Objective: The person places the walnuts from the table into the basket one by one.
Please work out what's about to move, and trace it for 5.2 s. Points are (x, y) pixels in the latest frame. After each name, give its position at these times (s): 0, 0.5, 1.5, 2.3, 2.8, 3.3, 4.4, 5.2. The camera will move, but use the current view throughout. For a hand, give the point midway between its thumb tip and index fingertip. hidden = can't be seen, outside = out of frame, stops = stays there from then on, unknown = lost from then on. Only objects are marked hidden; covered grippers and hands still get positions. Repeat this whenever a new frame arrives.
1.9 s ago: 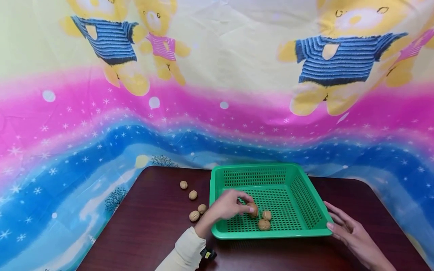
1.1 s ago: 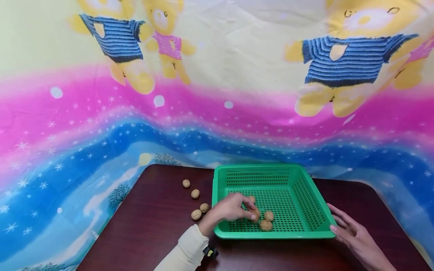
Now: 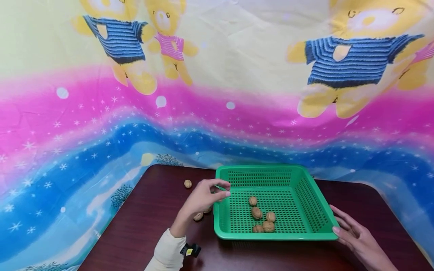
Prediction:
brown walnut: (198, 217) (198, 217) (198, 215) (198, 215) (197, 197) (215, 186) (253, 199) (253, 211)
left hand: (233, 192) (211, 192) (202, 211) (202, 214) (200, 197) (220, 186) (257, 200) (257, 211)

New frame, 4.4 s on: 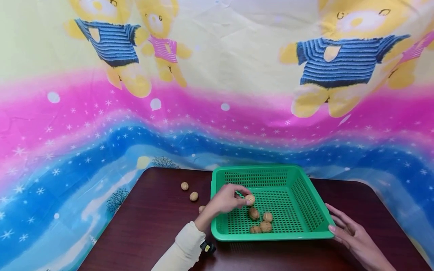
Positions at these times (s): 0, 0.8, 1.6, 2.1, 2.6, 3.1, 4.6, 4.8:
brown walnut: (250, 199) (250, 211) (247, 224) stops
brown walnut: (201, 209) (201, 209) (201, 209) (201, 209) (201, 209) (201, 209) (201, 201) (200, 197)
left hand: (254, 200) (254, 211) (249, 194) (216, 181) (205, 191) (204, 200) (204, 201) (204, 196)

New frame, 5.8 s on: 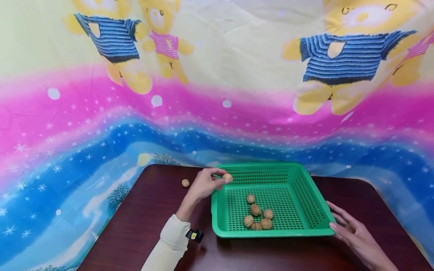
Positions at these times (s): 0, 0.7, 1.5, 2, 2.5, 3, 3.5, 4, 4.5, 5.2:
brown walnut: (227, 178) (245, 188) (247, 195) (241, 195) (235, 194) (228, 193) stops
left hand: (231, 178) (250, 189) (252, 197) (251, 197) (248, 190) (216, 178) (202, 181) (197, 185) (198, 189) (199, 192)

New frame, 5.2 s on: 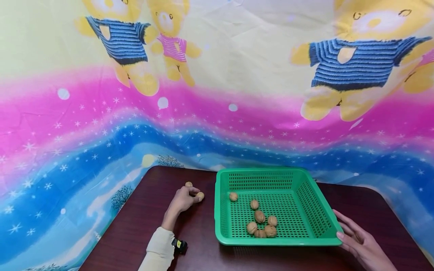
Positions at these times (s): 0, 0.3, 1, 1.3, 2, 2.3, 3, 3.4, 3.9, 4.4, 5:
brown walnut: (199, 196) (201, 190) (219, 179) (230, 183) (249, 194) (251, 201) (251, 205) (237, 220) stops
left hand: (203, 195) (205, 189) (223, 179) (233, 183) (254, 196) (255, 202) (256, 207) (255, 204) (254, 196) (222, 177) (201, 177)

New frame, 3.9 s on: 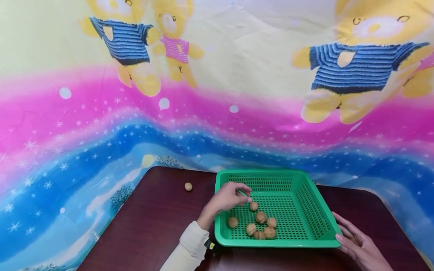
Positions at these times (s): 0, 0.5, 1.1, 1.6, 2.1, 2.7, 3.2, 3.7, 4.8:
brown walnut: (189, 187) (189, 187) (189, 187) (189, 187) (189, 187) (189, 186) (188, 186) (192, 183) (227, 176)
left hand: (254, 197) (222, 178) (201, 178) (194, 179) (189, 179) (190, 184) (190, 186) (194, 182) (230, 176)

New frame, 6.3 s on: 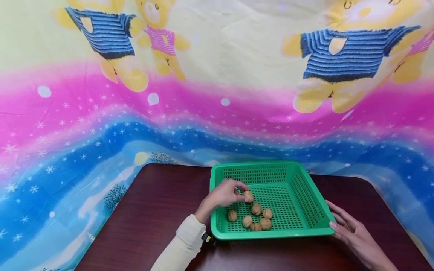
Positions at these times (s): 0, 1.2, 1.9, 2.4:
brown walnut: (248, 196) (239, 204) stops
left hand: (252, 197) (250, 194) (250, 186) (245, 181)

